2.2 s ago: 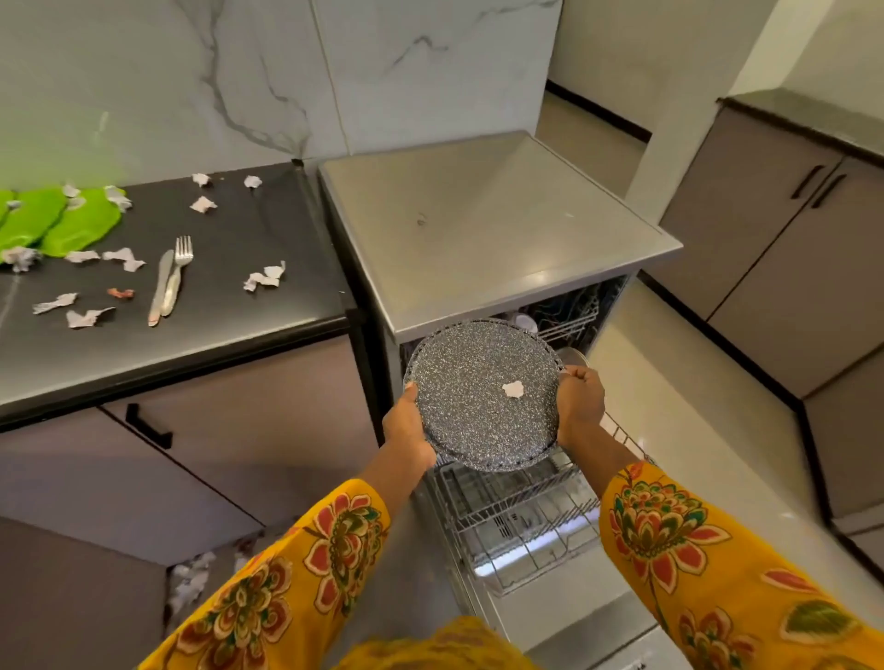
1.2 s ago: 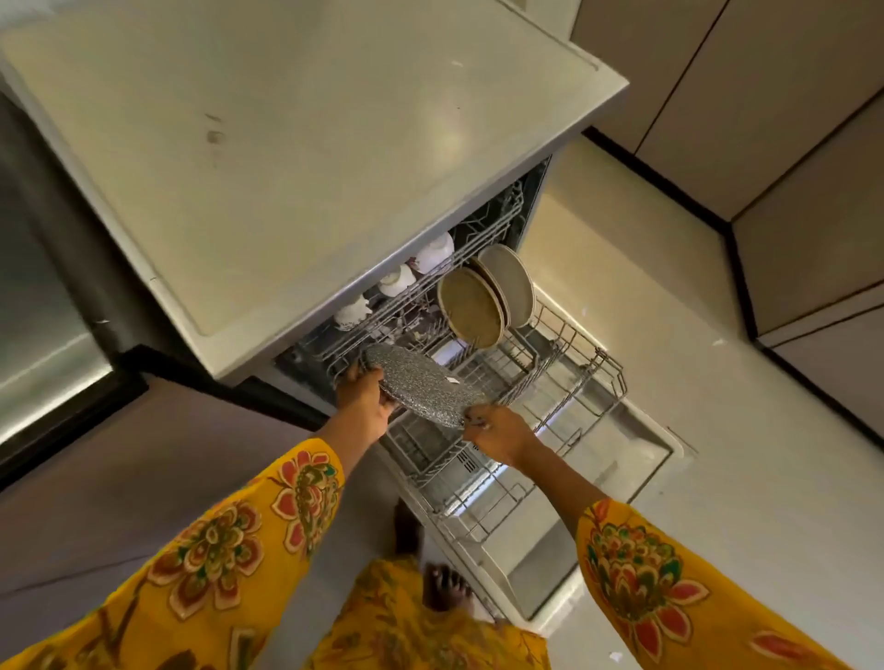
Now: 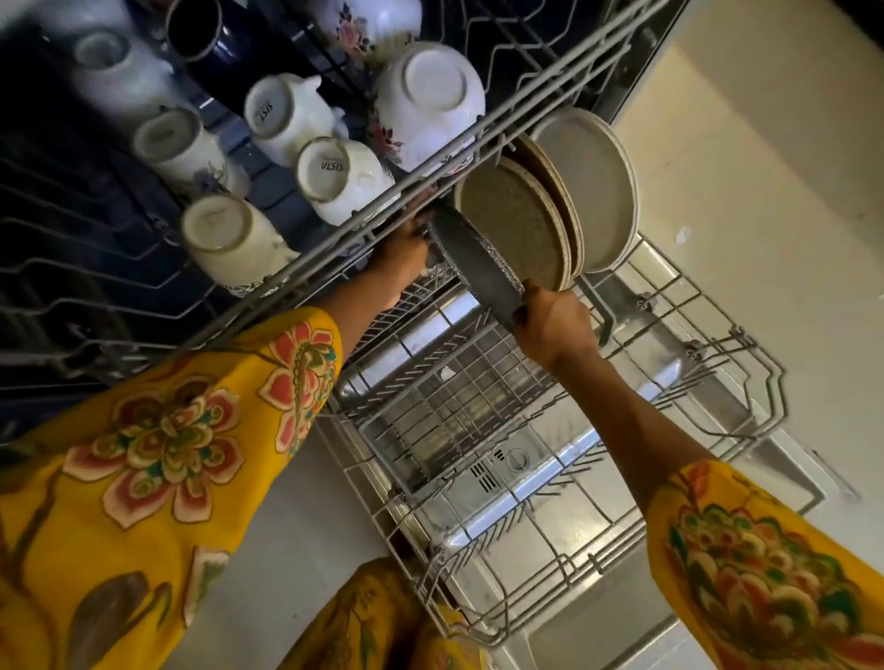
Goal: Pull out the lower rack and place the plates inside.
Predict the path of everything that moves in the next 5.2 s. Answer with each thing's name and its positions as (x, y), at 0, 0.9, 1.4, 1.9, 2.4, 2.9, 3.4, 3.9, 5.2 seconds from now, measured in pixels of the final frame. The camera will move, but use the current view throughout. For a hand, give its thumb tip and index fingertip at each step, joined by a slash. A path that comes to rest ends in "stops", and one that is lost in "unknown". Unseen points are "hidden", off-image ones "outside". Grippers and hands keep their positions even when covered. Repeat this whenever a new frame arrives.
dark speckled plate: (475, 265) (469, 269) (470, 250) (471, 254) (470, 277) (472, 284) (477, 286) (474, 288) (491, 298)
olive-brown speckled plate: (515, 225) (515, 225) (515, 225) (515, 225) (515, 225) (510, 228) (521, 214) (494, 239) (503, 255)
right hand: (517, 305)/(520, 297) (511, 302)/(513, 276) (502, 239)/(500, 214) (497, 242)/(498, 218) (503, 267)/(505, 261) (545, 262)/(569, 227) (563, 226)/(583, 209) (534, 252)/(545, 236) (575, 240)/(580, 194)

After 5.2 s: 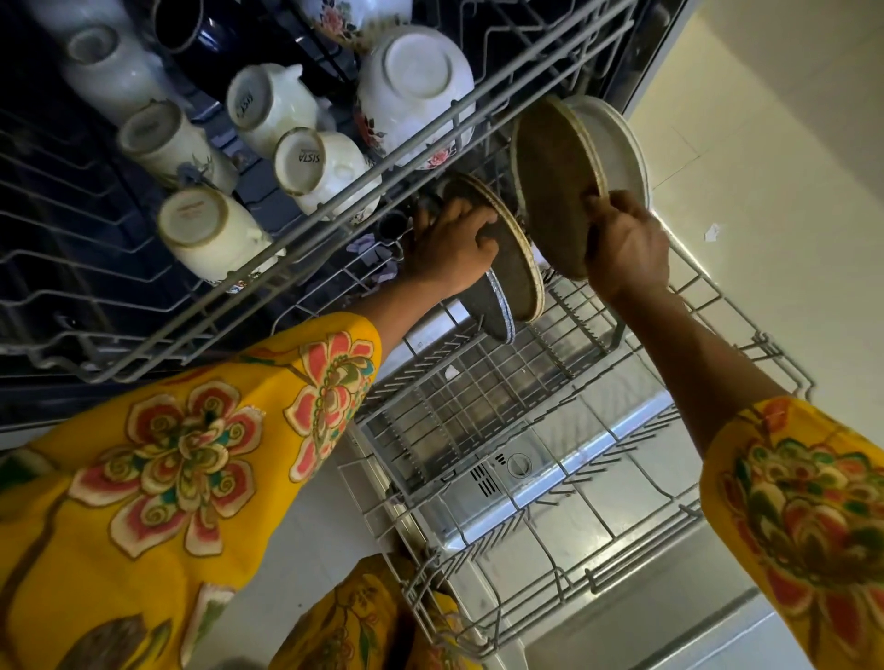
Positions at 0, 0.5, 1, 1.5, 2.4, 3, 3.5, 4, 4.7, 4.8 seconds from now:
dark speckled plate: (489, 297) (487, 300) (490, 297) (491, 294) (492, 309) (495, 313) (495, 311) (490, 282) (474, 255) (473, 259)
olive-brown speckled plate: (508, 253) (510, 253) (509, 254) (510, 255) (517, 216) (512, 236) (504, 241) (516, 223) (524, 225) (524, 225)
golden-brown plate: (557, 185) (545, 191) (530, 201) (532, 199) (556, 178) stops
left hand: (484, 240)/(490, 218) (477, 243)/(492, 217) (486, 233)/(492, 212) (499, 257)/(496, 226) (486, 269)/(459, 215) (486, 268)/(459, 213) (489, 270)/(460, 214) (514, 262)/(487, 197) (494, 303)/(464, 268) (480, 298)/(450, 271)
right hand: (577, 237)/(584, 188) (581, 227)/(578, 187) (551, 250)/(553, 219) (561, 258)/(567, 220) (563, 237)/(572, 235) (549, 265)/(562, 247) (544, 268)/(557, 250) (535, 275)/(557, 232) (551, 296)/(571, 271) (539, 301)/(563, 277)

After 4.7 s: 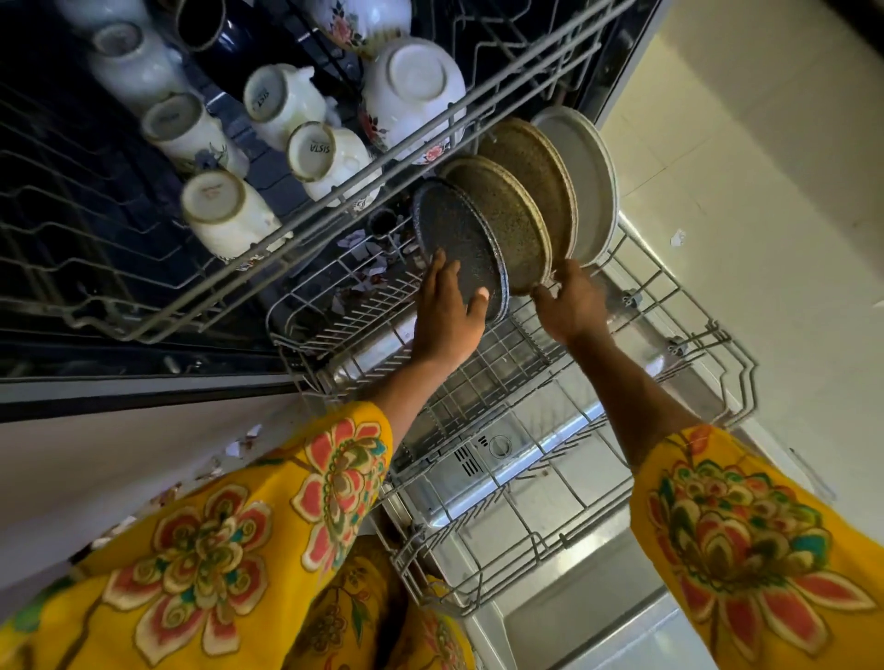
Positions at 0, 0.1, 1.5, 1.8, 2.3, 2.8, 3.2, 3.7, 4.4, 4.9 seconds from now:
left hand: (480, 288)/(453, 257) (468, 282)/(441, 259) outside unknown
right hand: (531, 283)/(549, 262) (520, 287)/(542, 267) outside unknown

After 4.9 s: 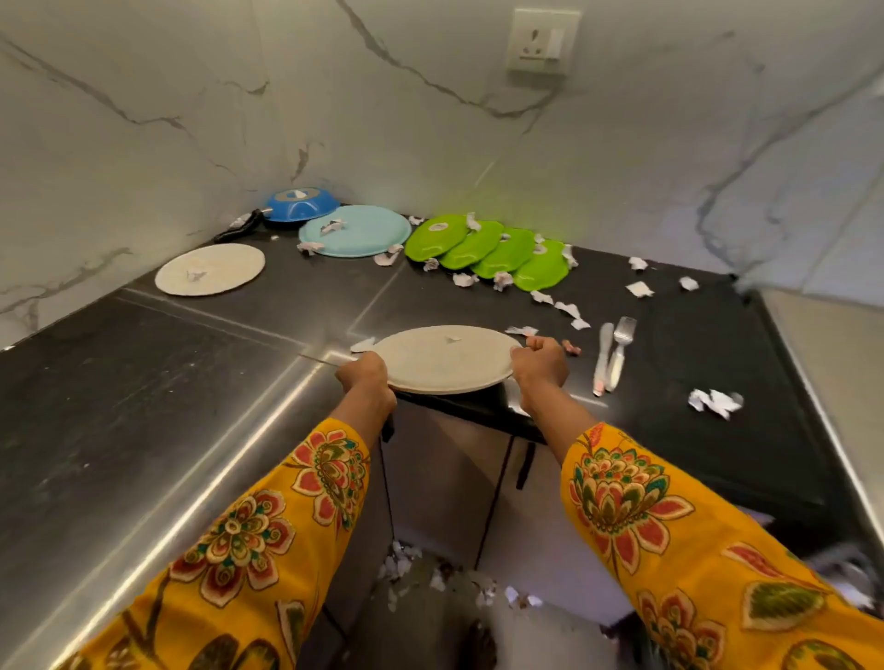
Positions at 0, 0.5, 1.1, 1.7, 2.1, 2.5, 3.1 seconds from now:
large cream plate: (445, 359) (611, 423) (840, 583) outside outside outside outside
left hand: (375, 361)/(363, 360) (534, 417)/(531, 406) (729, 556)/(756, 540) outside/(842, 665) outside outside (815, 669)/(791, 656)
right hand: (520, 350)/(525, 342) (720, 453)/(728, 436) outside outside outside outside outside

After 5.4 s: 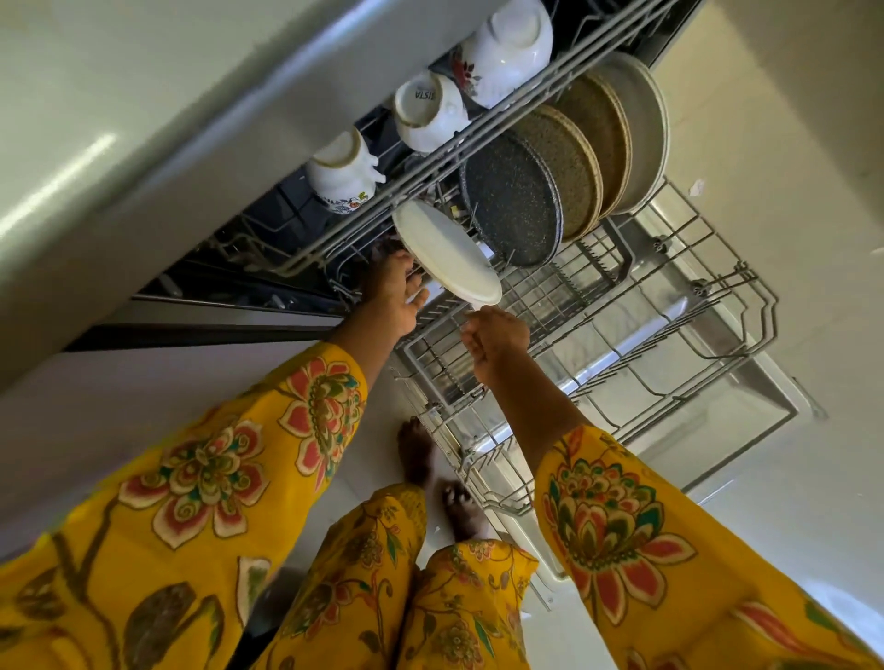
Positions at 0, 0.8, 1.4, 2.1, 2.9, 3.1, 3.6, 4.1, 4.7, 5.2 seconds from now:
left hand: (410, 265)/(409, 256) (310, 380)/(313, 375) outside unknown
right hand: (471, 327)/(469, 324) (466, 368)/(474, 352) (31, 605)/outside unknown

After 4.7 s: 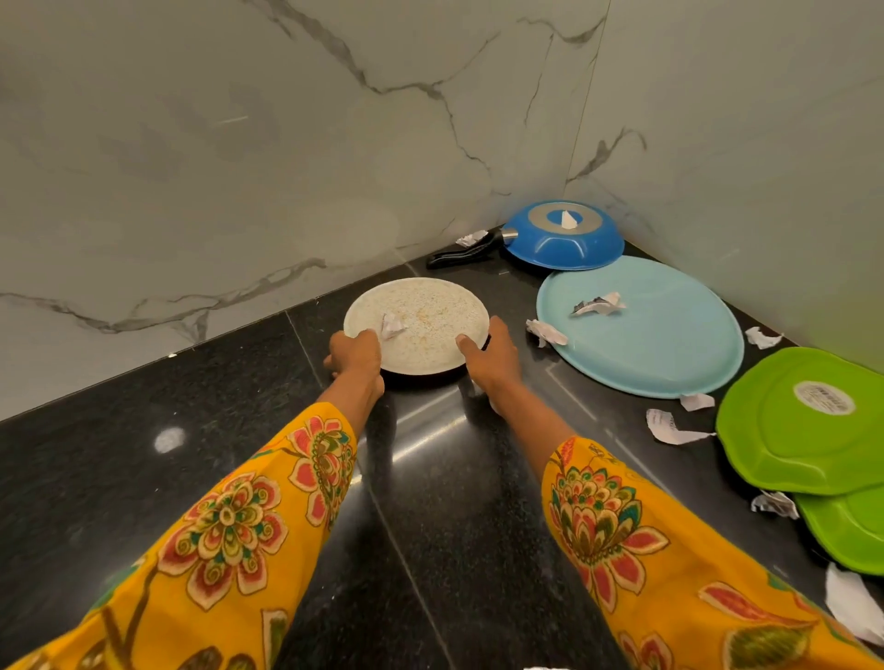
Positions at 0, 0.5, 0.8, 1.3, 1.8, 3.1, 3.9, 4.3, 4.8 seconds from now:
small stained cream plate: (416, 326) (463, 388) (522, 485) outside hidden hidden hidden hidden hidden
left hand: (367, 334)/(347, 334) (403, 407)/(395, 387) (443, 497)/(444, 465) outside unknown
right hand: (457, 333)/(489, 316) (520, 390)/(534, 379) (602, 493)/(607, 489) outside unknown

